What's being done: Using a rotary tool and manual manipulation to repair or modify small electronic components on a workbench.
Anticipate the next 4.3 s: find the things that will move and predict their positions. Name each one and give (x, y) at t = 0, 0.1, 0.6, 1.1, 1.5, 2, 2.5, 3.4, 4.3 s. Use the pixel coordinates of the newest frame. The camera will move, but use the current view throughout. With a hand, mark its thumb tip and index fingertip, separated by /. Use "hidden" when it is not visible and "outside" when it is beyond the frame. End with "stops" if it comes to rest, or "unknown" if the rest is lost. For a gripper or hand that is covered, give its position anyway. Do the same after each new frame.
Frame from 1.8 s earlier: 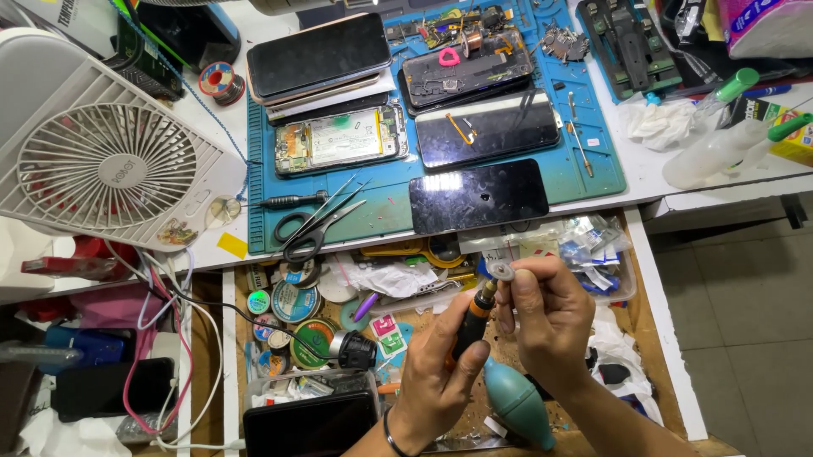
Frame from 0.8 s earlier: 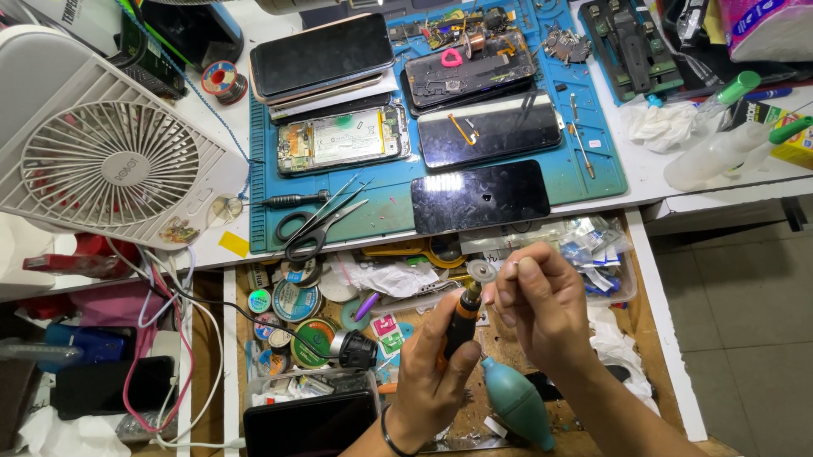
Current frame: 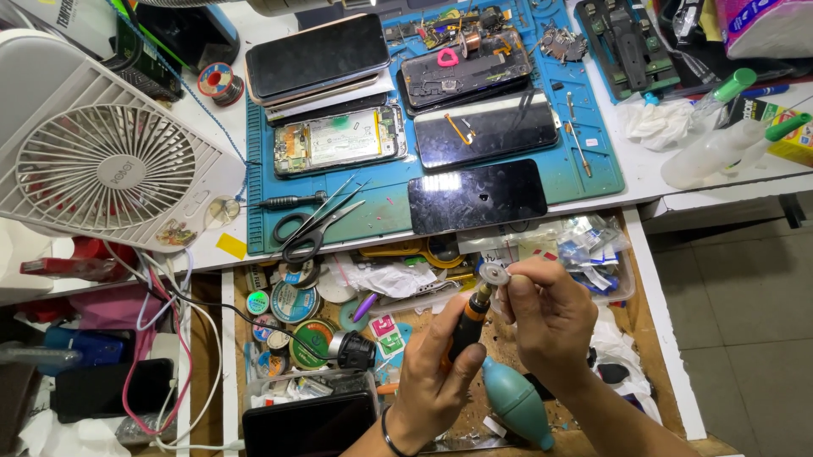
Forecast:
black and orange rotary tool: (469, 325) (470, 326) (471, 327) (471, 327) (467, 327) (472, 328) (472, 328) (470, 326) (386, 324)
tiny phone component: (508, 272) (509, 273) (510, 273) (511, 273) (507, 275) (510, 275) (512, 275) (511, 274) (468, 299)
left hand: (477, 349)/(467, 294) (477, 349)/(467, 296) (478, 350)/(466, 298) (478, 350)/(468, 297) (476, 348)/(466, 294) (479, 350)/(467, 297) (479, 350)/(467, 297) (480, 348)/(468, 295) (440, 330)/(407, 307)
right hand: (515, 280)/(503, 278) (516, 280)/(504, 280) (518, 281)/(506, 279) (519, 281)/(507, 281) (517, 281)/(506, 281) (519, 282)/(507, 282) (520, 281)/(508, 282) (519, 280)/(507, 283) (474, 298)/(472, 312)

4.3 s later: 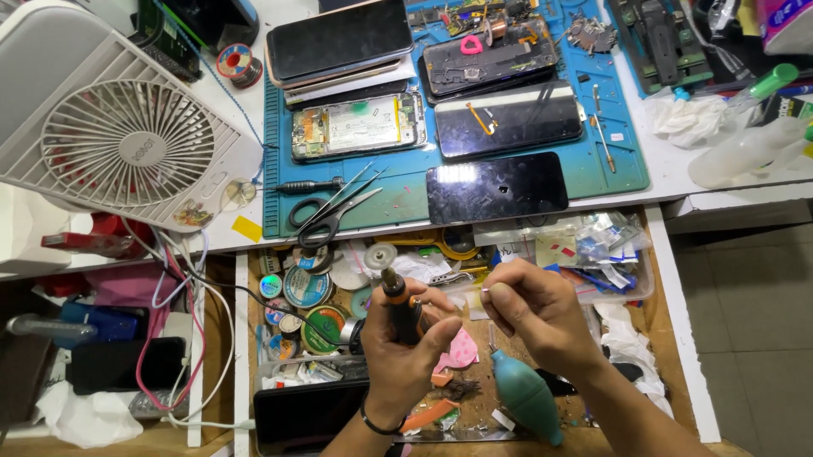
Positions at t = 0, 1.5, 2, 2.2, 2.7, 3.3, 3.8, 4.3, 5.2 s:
black and orange rotary tool: (401, 311) (386, 327) (397, 344) (396, 341) (389, 313) (403, 309) (385, 305) (383, 305) (398, 309)
tiny phone component: (485, 289) (449, 303) (456, 310) (456, 310) (456, 308) (464, 317) (457, 310) (452, 304) (460, 301)
left hand: (456, 320)/(424, 295) (438, 311)/(395, 298) (455, 322)/(410, 311) (455, 319)/(408, 309) (448, 313)/(397, 278) (463, 321)/(387, 239) (444, 309)/(354, 242) (440, 302)/(341, 246) (454, 306)/(360, 250)
right hand: (492, 289)/(489, 303) (463, 310)/(447, 304) (464, 309)/(454, 310) (464, 307)/(454, 309) (465, 306)/(465, 318) (467, 319)/(470, 328) (467, 309)/(460, 302) (459, 307)/(448, 302) (462, 303)/(461, 308)

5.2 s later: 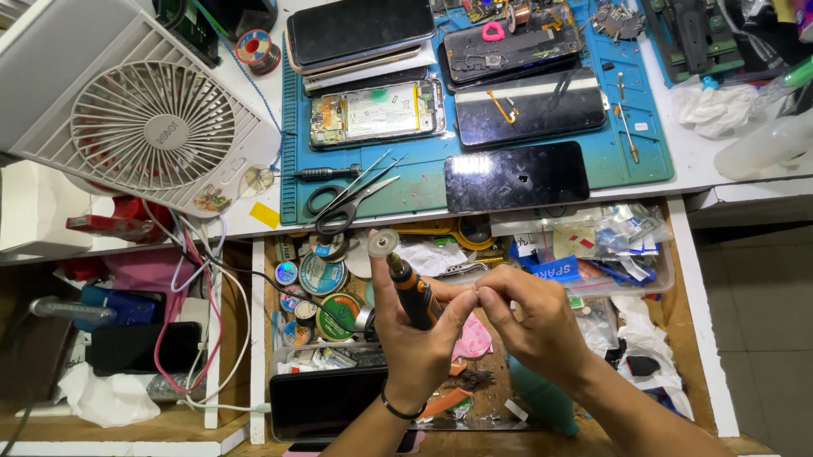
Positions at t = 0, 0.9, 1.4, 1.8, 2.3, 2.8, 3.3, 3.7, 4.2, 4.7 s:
black and orange rotary tool: (415, 298) (413, 281) (416, 283) (422, 299) (418, 290) (409, 288) (424, 299) (472, 312) (487, 318) (488, 318)
tiny phone component: (478, 291) (469, 282) (478, 285) (477, 289) (478, 287) (473, 288) (490, 287) (526, 282) (541, 282) (543, 283)
left hand: (472, 295)/(378, 239) (463, 280)/(367, 229) (467, 283)/(375, 228) (471, 290)/(380, 236) (467, 287)/(374, 233) (462, 286)/(359, 238) (466, 299)/(397, 241) (497, 316)/(491, 288) (513, 322)/(505, 298) (512, 322)/(504, 296)
right hand: (480, 293)/(478, 298) (473, 289)/(474, 294) (489, 280)/(487, 300) (480, 293)/(482, 308) (485, 289)/(482, 309) (475, 292)/(471, 291) (497, 284)/(490, 290) (546, 285)/(530, 285) (544, 284)/(533, 276) (547, 285)/(534, 277)

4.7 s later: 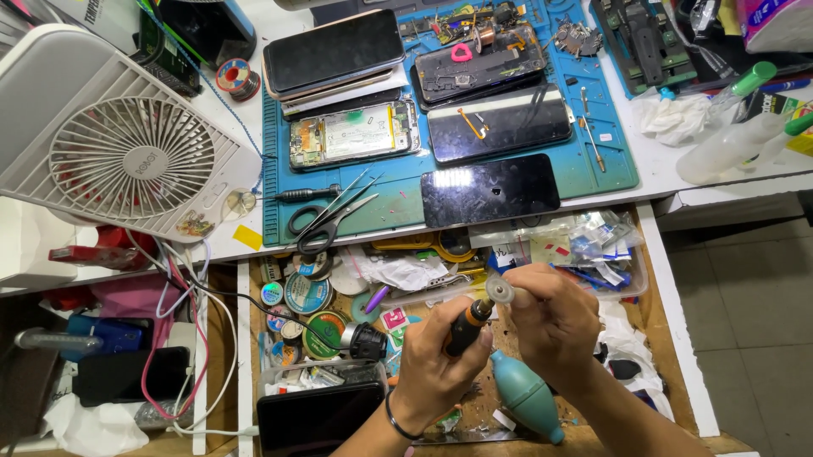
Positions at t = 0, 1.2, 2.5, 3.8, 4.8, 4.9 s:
black and orange rotary tool: (465, 330) (465, 332) (416, 333) (385, 333) stops
tiny phone component: (513, 293) (513, 298) (486, 294) (449, 306) (454, 313) (454, 311)
left hand: (488, 333)/(480, 307) (488, 332)/(479, 312) (461, 323)/(444, 314) (438, 313)/(408, 309) (450, 324)/(397, 295) (453, 325)/(401, 286)
right hand: (515, 295)/(505, 288) (514, 298)/(505, 290) (493, 290)/(487, 310) (478, 300)/(457, 289) (462, 308)/(455, 320) (462, 309)/(459, 324)

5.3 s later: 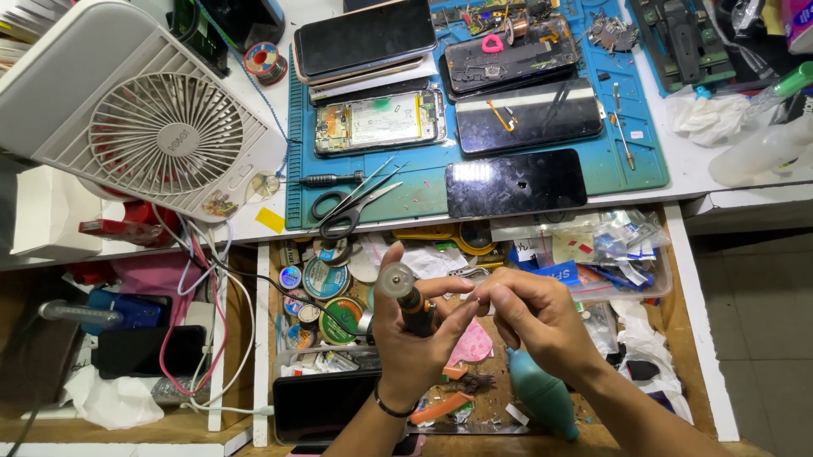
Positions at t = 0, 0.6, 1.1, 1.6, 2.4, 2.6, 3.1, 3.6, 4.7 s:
black and orange rotary tool: (417, 314) (406, 293) (413, 306) (456, 297) (478, 310) (479, 310) (471, 308) (476, 308) (428, 300)
tiny phone component: (480, 298) (473, 292) (476, 292) (518, 270) (533, 264) (534, 264) (530, 265) (533, 266) (511, 285)
left hand: (474, 307)/(398, 247) (465, 293)/(381, 229) (470, 295)/(376, 240) (480, 303)/(473, 273) (499, 315)/(496, 288) (502, 314)/(496, 289) (493, 311)/(484, 285) (499, 312)/(492, 285) (471, 306)/(461, 296)
right hand: (493, 290)/(475, 308) (479, 296)/(463, 294) (480, 295)/(470, 294) (522, 272)/(518, 276) (537, 271)/(536, 268) (538, 272)/(537, 268) (538, 270)/(538, 269) (538, 271)/(537, 270) (516, 285)/(517, 283)

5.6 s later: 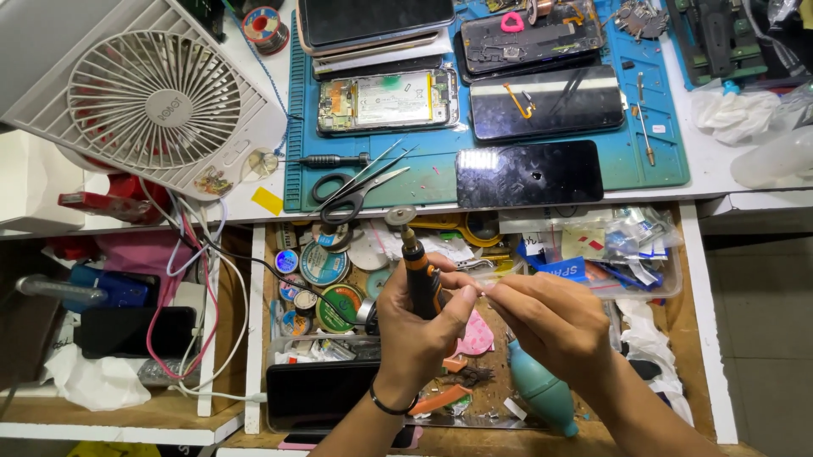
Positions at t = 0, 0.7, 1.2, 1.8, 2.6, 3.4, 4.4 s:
left hand: (472, 288)/(455, 272) (469, 293)/(456, 270) (472, 288)/(448, 262) (477, 293)/(451, 265) (478, 291)/(446, 248) (482, 294)/(452, 258) (478, 286)/(445, 244)
right hand: (492, 302)/(486, 288) (486, 303)/(485, 290) (489, 302)/(481, 289) (488, 295)/(488, 314) (485, 297)/(485, 306) (499, 290)/(500, 320) (491, 294)/(499, 322)

